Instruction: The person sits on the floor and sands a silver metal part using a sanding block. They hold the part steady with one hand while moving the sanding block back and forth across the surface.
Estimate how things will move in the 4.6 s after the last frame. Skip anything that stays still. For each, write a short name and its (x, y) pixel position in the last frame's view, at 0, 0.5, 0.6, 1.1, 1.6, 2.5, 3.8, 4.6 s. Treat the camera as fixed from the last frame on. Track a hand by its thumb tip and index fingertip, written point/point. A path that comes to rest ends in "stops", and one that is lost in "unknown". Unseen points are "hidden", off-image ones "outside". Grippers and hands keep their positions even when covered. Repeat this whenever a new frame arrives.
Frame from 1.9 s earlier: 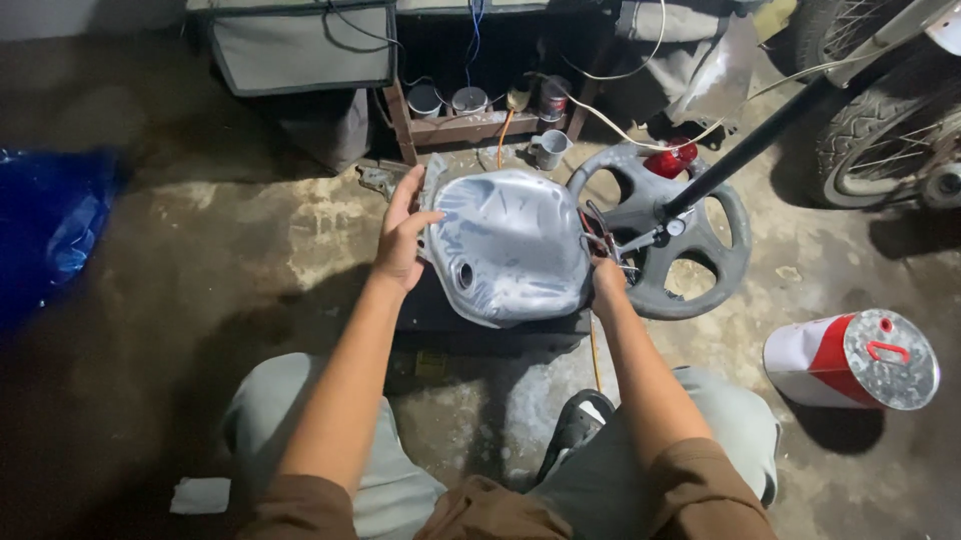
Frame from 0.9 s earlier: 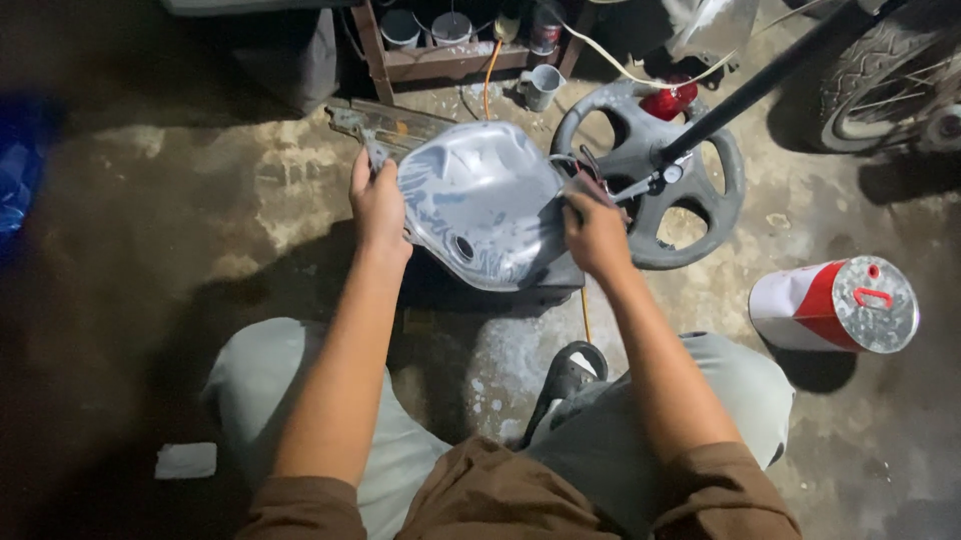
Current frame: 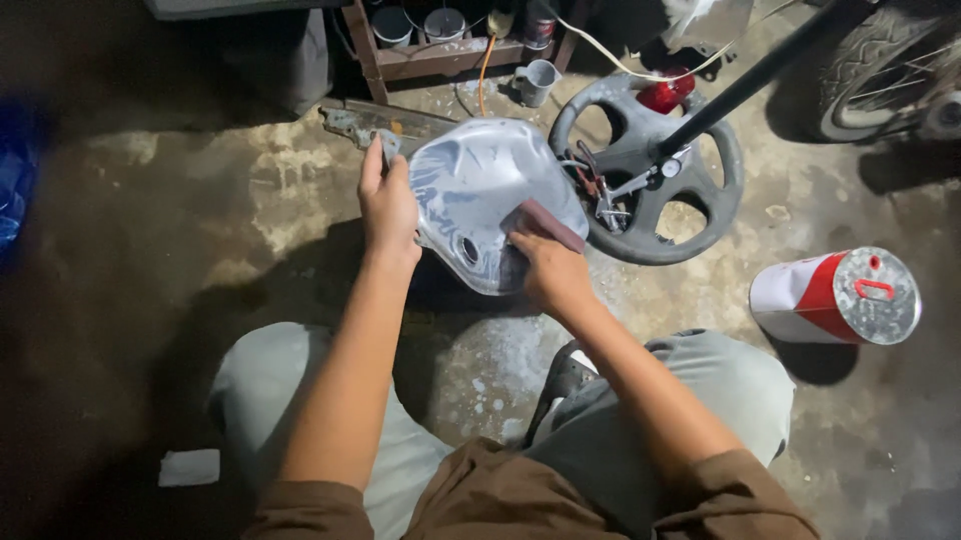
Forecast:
reddish-brown sanding block: (550, 226) (530, 221) (532, 208) (545, 194) (550, 188) (525, 204) (529, 212) (560, 198)
left hand: (398, 151)/(375, 130) (388, 152)/(364, 137) (387, 158)/(364, 143) (389, 163)/(363, 146) (398, 158)/(370, 142) (392, 150)/(370, 139) (401, 157)/(369, 141) (405, 164)/(369, 149)
right hand: (534, 261)/(510, 236) (518, 256)/(494, 252) (528, 244)/(511, 246) (538, 243)/(521, 228) (555, 233)/(528, 224) (519, 259)/(495, 242) (519, 271)/(500, 250) (549, 237)/(532, 225)

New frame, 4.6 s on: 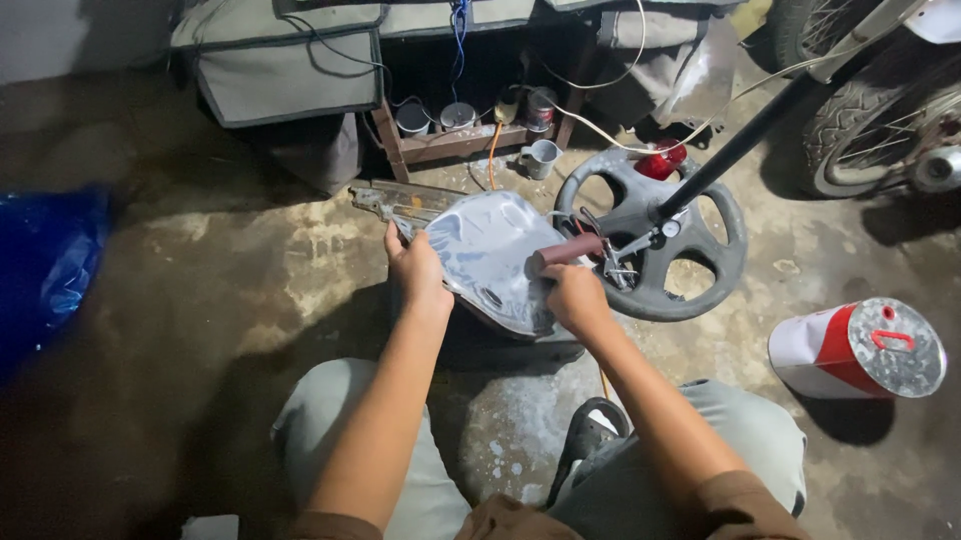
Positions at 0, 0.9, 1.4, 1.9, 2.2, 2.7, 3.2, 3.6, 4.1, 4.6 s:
reddish-brown sanding block: (566, 252) (561, 252) (551, 265) (573, 252) (566, 256) (568, 259) (562, 253) (565, 247) (529, 266) (549, 252)
right hand: (559, 289)/(542, 279) (551, 292)/(534, 284) (543, 302)/(524, 294) (557, 292)/(546, 282) (554, 297)/(537, 287) (546, 299)/(533, 290) (558, 297)/(533, 284) (562, 292)/(539, 277) (515, 286)/(518, 297) (518, 279)/(524, 286)

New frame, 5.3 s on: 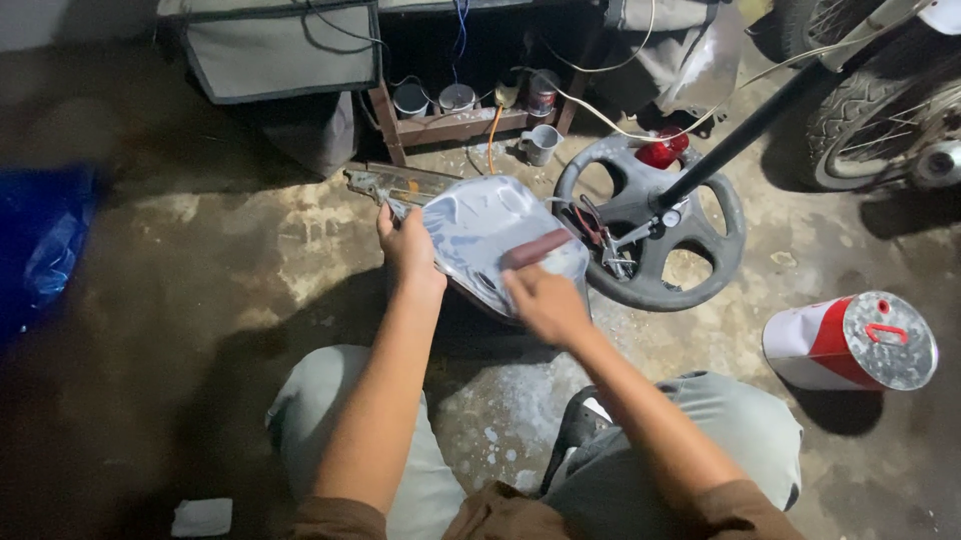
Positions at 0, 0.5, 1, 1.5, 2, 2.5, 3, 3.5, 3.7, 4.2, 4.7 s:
reddish-brown sanding block: (536, 249) (559, 239) (539, 252) (567, 240) (535, 250) (585, 230) (600, 224) (567, 233) (551, 236) (588, 230) (565, 239)
right hand: (507, 274)/(513, 289) (526, 260)/(530, 276) (503, 280)/(509, 288) (533, 259)/(538, 273) (499, 281)/(504, 290) (549, 242)/(551, 258) (579, 226)/(570, 245) (533, 256)/(552, 272) (511, 266)/(519, 269) (539, 246)/(555, 250) (522, 258)/(534, 265)

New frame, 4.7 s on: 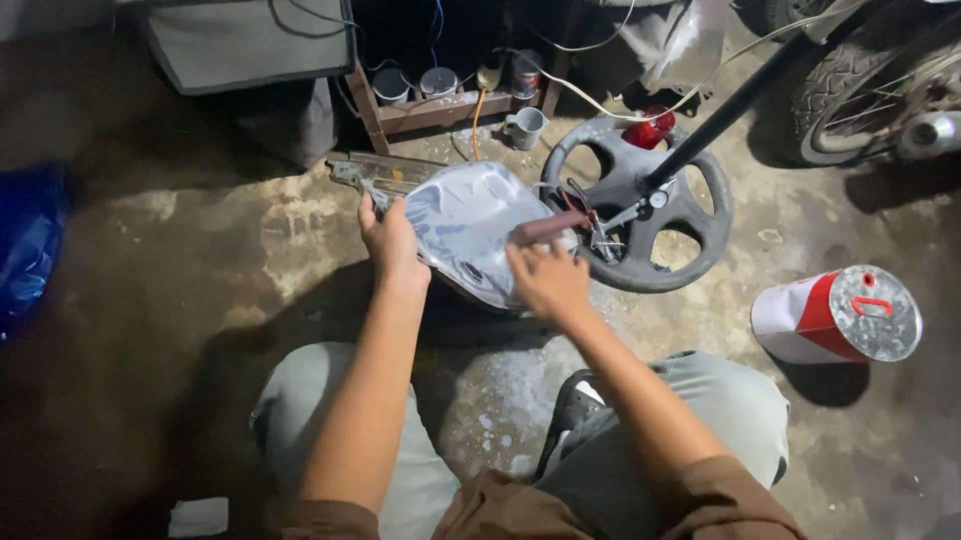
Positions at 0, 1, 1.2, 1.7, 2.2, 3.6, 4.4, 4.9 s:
reddish-brown sanding block: (550, 226) (569, 222) (550, 234) (574, 222) (555, 229) (556, 234) (565, 226) (554, 236)
right hand: (507, 248)/(520, 255) (518, 240)/(532, 248) (494, 262)/(515, 261) (518, 239)/(536, 246) (509, 244)/(521, 251) (505, 258)/(519, 258) (514, 243)/(526, 248) (494, 262)/(518, 260)

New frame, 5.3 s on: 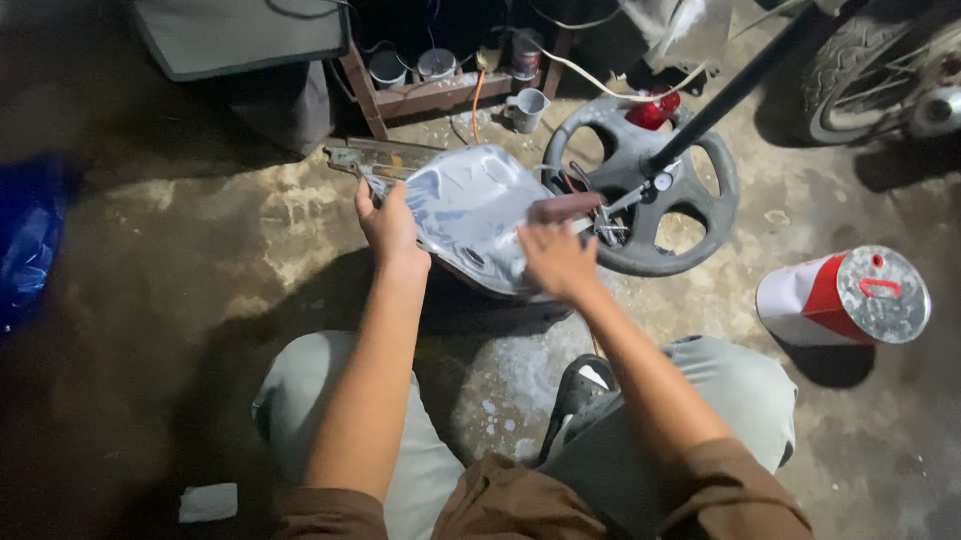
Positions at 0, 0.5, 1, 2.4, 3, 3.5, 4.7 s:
reddish-brown sanding block: (566, 207) (589, 193) (595, 198) (582, 199) (579, 203) stops
left hand: (405, 176)/(366, 174) (404, 178)/(362, 179) (409, 175)/(367, 167) (399, 188)/(355, 192) stops
right hand: (520, 237)/(530, 226) (552, 221)/(555, 205) (589, 220)/(583, 214) (516, 208)/(549, 217) (509, 215)/(544, 220) (518, 210)/(547, 217) (512, 218)/(540, 219)

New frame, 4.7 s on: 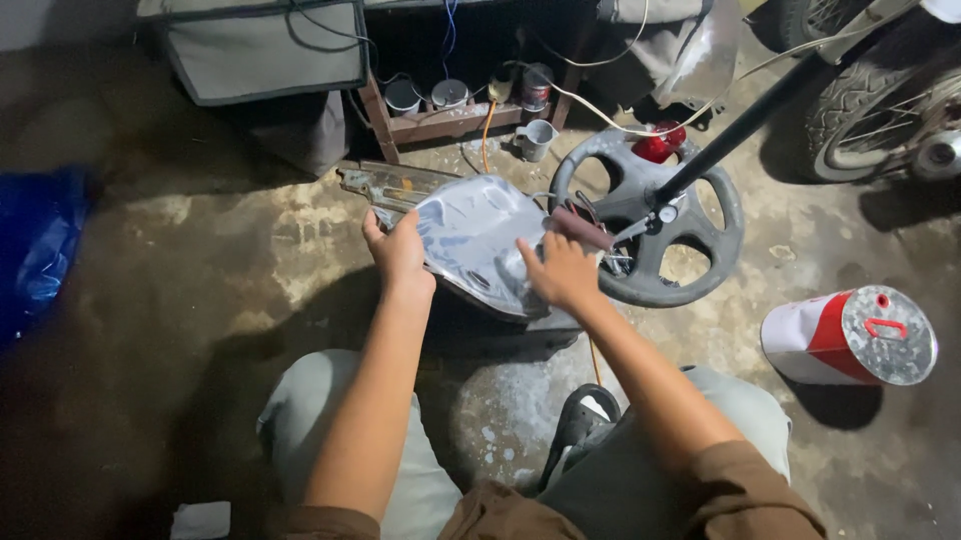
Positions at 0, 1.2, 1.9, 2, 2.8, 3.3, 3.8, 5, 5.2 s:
reddish-brown sanding block: (581, 229) (584, 227) (590, 234) (582, 241) (576, 239) (550, 258) (585, 239) (591, 231) (601, 225)
right hand: (521, 240)/(548, 242) (518, 247)/(550, 242) (519, 247)/(554, 245) (507, 263)/(543, 254) (508, 255)/(535, 258) (493, 275)/(510, 277) (519, 253)/(545, 252) (533, 235)/(557, 230) (568, 243)/(565, 230)

